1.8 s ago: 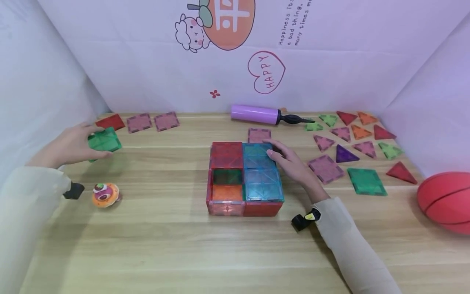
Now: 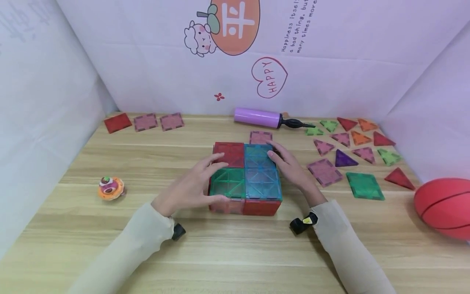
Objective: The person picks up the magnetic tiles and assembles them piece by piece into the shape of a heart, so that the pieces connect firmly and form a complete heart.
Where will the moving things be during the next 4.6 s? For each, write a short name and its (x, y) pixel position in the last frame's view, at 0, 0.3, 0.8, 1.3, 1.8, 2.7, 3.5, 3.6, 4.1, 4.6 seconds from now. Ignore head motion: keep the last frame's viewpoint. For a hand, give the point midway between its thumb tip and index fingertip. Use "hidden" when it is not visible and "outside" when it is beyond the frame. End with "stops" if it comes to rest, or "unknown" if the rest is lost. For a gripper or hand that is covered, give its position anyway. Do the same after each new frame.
green square magnetic tile: (228, 183) (228, 183) (228, 183) (213, 173) (195, 143) (193, 134) stops
multicolored box of magnetic tiles: (245, 179) (245, 179) (245, 179) (230, 170) (210, 143) (207, 135) stops
purple triangle tile: (344, 160) (344, 160) (344, 160) (344, 160) (344, 160) (344, 160) (342, 156) (342, 156) (341, 153) (301, 154)
left hand: (233, 181) (225, 175) (226, 180) (212, 171) (195, 144) (192, 136) stops
right hand: (273, 146) (277, 154) (277, 183) (259, 171) (237, 142) (277, 145) (343, 159) (343, 157) (346, 149) (309, 151)

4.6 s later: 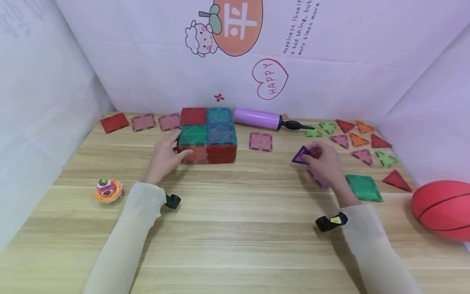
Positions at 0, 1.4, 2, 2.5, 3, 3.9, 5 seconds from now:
purple triangle tile: (302, 156) (243, 177) (241, 178) (240, 179) (239, 178) (241, 178) (245, 176)
pink triangle tile: (322, 149) (322, 149) (322, 149) (319, 149) (315, 149) (265, 166) (257, 173)
left hand: (191, 140) (243, 174) (243, 178) (243, 178) (243, 178) (243, 176) (254, 176)
right hand: (309, 153) (248, 178) (277, 151) (325, 151) (320, 147) (268, 163) (260, 174)

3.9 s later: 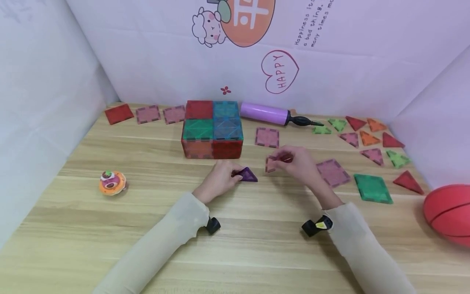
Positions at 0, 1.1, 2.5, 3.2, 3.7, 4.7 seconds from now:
pink triangle tile: (272, 164) (264, 172) (263, 173) (263, 173) (263, 173) (256, 174)
pink triangle tile: (373, 155) (373, 155) hidden (366, 149) (314, 167) (271, 177)
left hand: (249, 173) (261, 174) (261, 174) (260, 174) (261, 174) (252, 176)
right hand: (276, 161) (267, 172) unknown

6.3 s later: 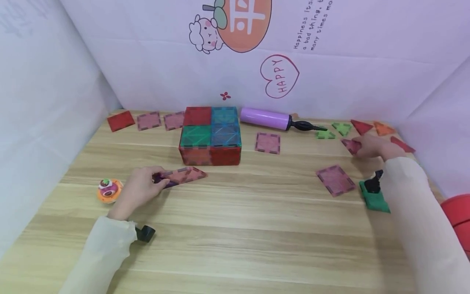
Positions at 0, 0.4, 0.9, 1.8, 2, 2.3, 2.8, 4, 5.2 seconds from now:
pink triangle tile: (351, 146) (351, 150) (340, 146) (268, 182) (264, 184) (260, 185) (258, 186) (257, 186) (261, 186)
light green triangle tile: (325, 135) (325, 135) (325, 135) (325, 135) (325, 135) (325, 135) (325, 135) (322, 132) (330, 143)
left hand: (173, 178) (172, 176) (173, 175) (174, 173) (173, 168) (192, 161) (254, 184) (258, 189) (259, 190)
right hand: (358, 147) (357, 154) (345, 146) (273, 184) (267, 187) (263, 188) (259, 189) (328, 135) (325, 146)

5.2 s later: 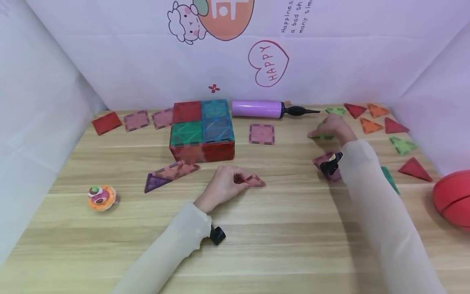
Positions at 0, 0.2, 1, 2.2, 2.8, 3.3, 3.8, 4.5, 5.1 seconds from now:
light green triangle tile: (324, 131) (320, 129) (275, 180) (265, 178) (268, 182) stops
red triangle tile: (414, 169) (414, 169) (414, 169) (414, 169) (414, 169) hidden hidden hidden (297, 178)
left hand: (254, 184) (254, 184) (254, 185) (266, 182) stops
right hand: (319, 134) (321, 129) (281, 173) (264, 180) (313, 144) unknown

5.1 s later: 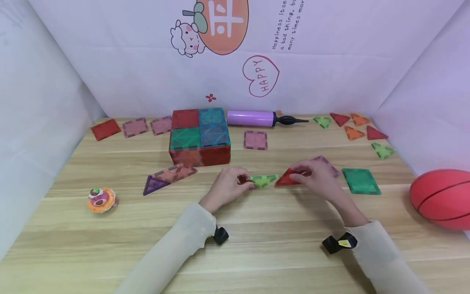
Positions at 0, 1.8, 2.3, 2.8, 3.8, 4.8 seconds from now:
pink triangle tile: (244, 179) (173, 191) (155, 192) (154, 192) (156, 191) (160, 197)
light green triangle tile: (263, 180) (194, 186) (175, 184) stops
red triangle tile: (288, 178) (211, 183) (192, 180) stops
light green triangle tile: (382, 150) hidden (376, 149) (349, 157) (279, 181) (247, 186)
left hand: (258, 185) (189, 192) (170, 190) (170, 191) (171, 186) (247, 183)

